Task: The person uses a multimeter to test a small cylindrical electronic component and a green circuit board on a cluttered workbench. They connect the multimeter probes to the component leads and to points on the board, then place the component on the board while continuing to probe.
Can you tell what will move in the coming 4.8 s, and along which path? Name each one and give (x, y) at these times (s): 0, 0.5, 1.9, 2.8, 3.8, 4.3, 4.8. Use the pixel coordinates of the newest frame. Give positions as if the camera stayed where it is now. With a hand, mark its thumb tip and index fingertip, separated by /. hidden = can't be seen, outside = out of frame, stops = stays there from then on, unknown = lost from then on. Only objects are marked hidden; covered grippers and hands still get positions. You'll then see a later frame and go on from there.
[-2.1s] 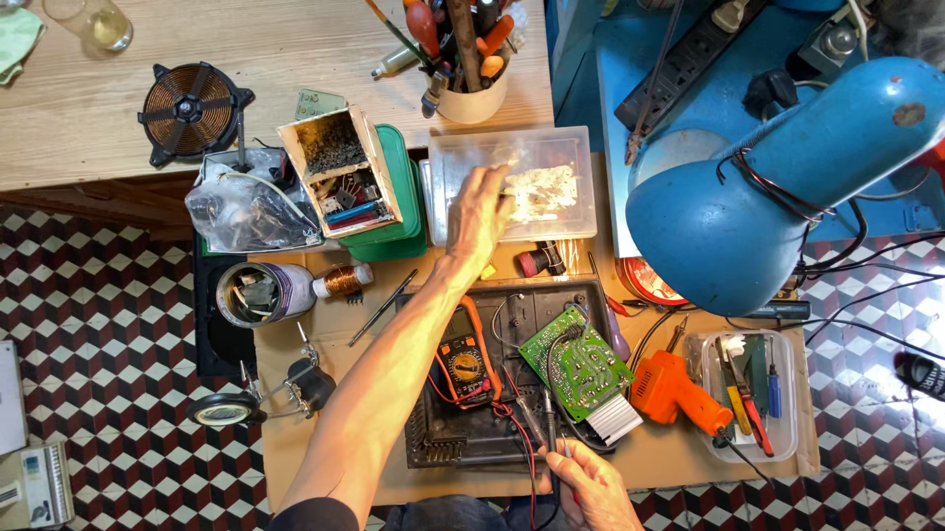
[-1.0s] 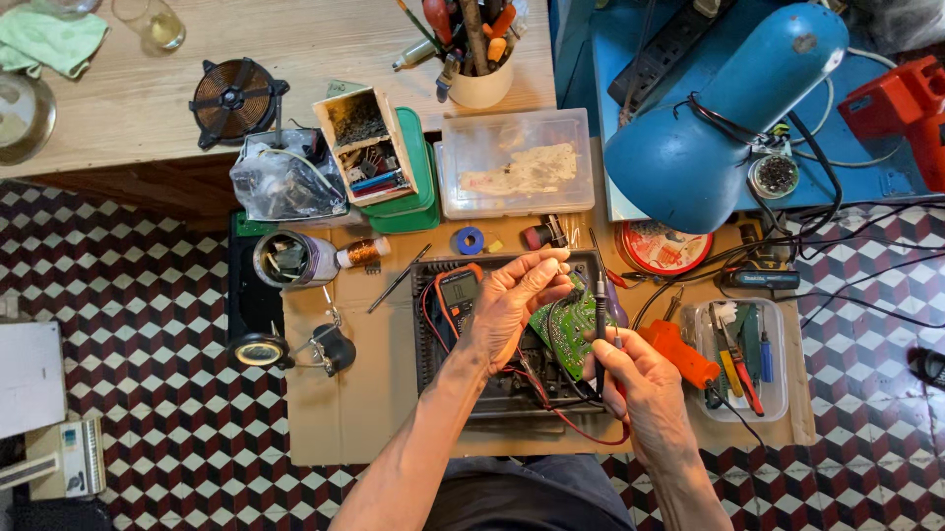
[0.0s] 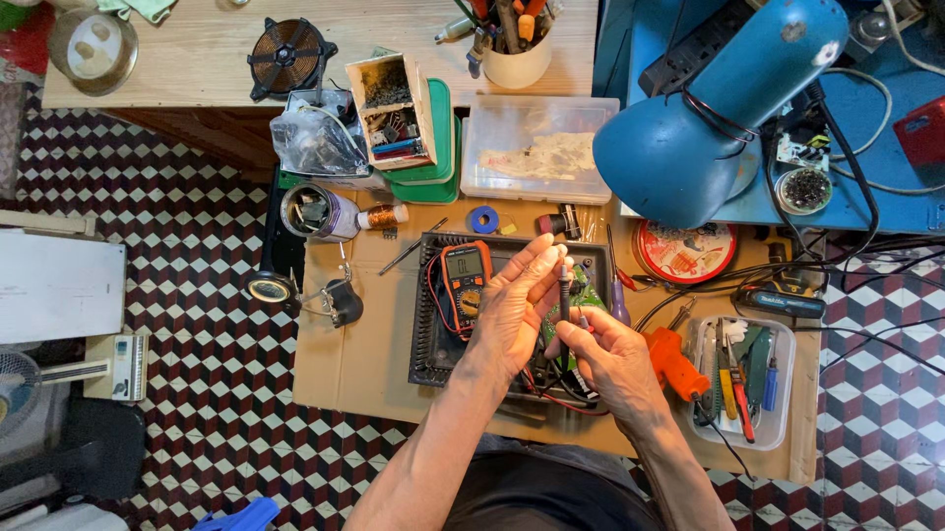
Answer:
small cylindrical electronic component: (564, 255) (562, 245) (583, 280) (577, 295) (564, 298) stops
black multimeter probe: (564, 305) (560, 293) (530, 329) (519, 350) stops
red multimeter probe: (583, 323) (578, 314) (623, 320) (632, 300) (595, 350) stops
left hand: (546, 258)/(548, 239) (547, 256)/(547, 237) (558, 284)/(570, 282) (565, 300)/(573, 303) (554, 295)/(562, 300) stops
right hand: (566, 326)/(555, 326) (562, 317)/(555, 313) (604, 280)/(596, 279) (589, 294)/(584, 291) (578, 312)/(567, 295) (567, 310)/(562, 295) (568, 313)/(565, 299)

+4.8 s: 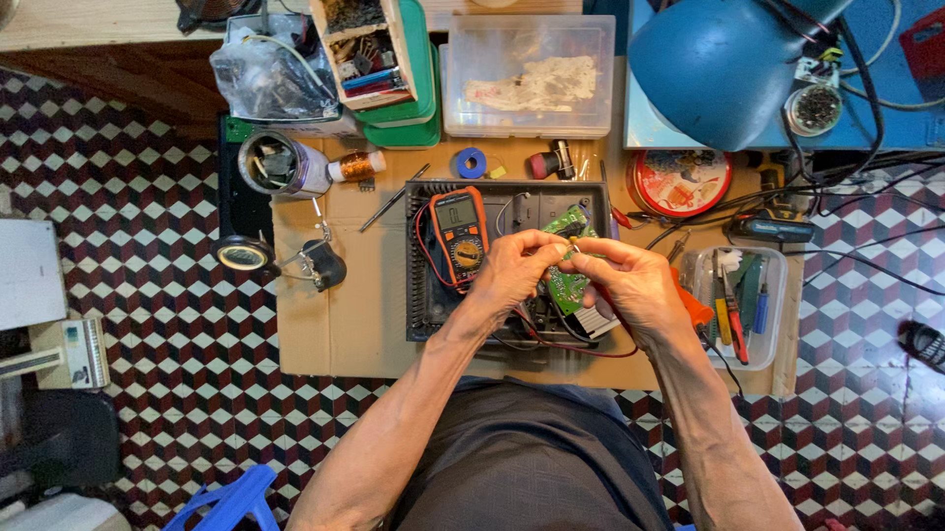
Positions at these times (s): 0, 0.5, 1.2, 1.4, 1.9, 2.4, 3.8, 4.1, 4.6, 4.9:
small cylindrical electronic component: (571, 248) (575, 282) (556, 294) (556, 293) (556, 294) (553, 293) (579, 263) stops
red multimeter probe: (607, 298) (604, 327) (587, 332) (587, 333) (586, 335) (583, 335) (606, 304) stops
left hand: (562, 248)/(567, 248) (562, 283)/(568, 282) (547, 294)/(553, 294) (546, 295)/(551, 295) (546, 296)/(551, 296) (544, 295)/(550, 295) (566, 266)/(571, 267) stops
right hand: (580, 258)/(573, 245) (582, 293)/(577, 281) (566, 301)/(562, 292) (564, 300)/(560, 292) (564, 303)/(558, 294) (563, 302)/(558, 293) (588, 271)/(580, 262) (590, 268)/(581, 257) (589, 274)/(584, 262) (589, 276)/(582, 264)

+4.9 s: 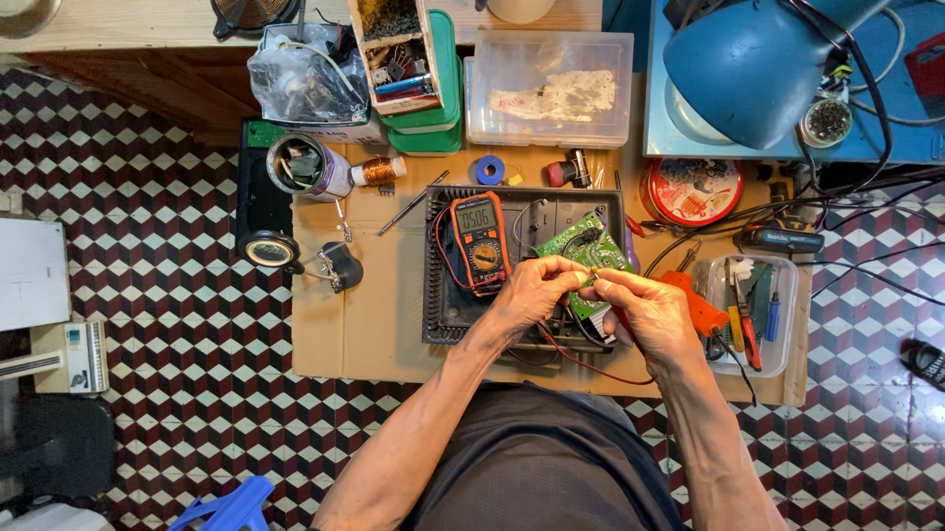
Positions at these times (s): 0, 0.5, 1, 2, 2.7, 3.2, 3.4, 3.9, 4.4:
small cylindrical electronic component: (592, 273) (592, 272) (588, 273) (588, 272) (589, 272) (588, 272) (589, 273) (589, 281) (564, 243)
red multimeter probe: (620, 316) (620, 314) (618, 314) (618, 314) (619, 315) (618, 315) (618, 316) (625, 324) (571, 296)
left hand: (580, 276)/(583, 276) (580, 273)/(584, 274) (579, 273)/(582, 272) (578, 273)/(581, 273) (579, 273)/(583, 274) (578, 274)/(582, 274) (578, 274)/(581, 275) (577, 285)/(582, 285) (569, 325)/(579, 327)
right hand: (605, 283)/(597, 273) (604, 282)/(598, 269) (599, 283)/(593, 271) (600, 285)/(595, 270) (601, 285)/(595, 271) (600, 284)/(594, 271) (600, 285)/(594, 272) (601, 282)/(593, 276) (581, 246)/(572, 245)

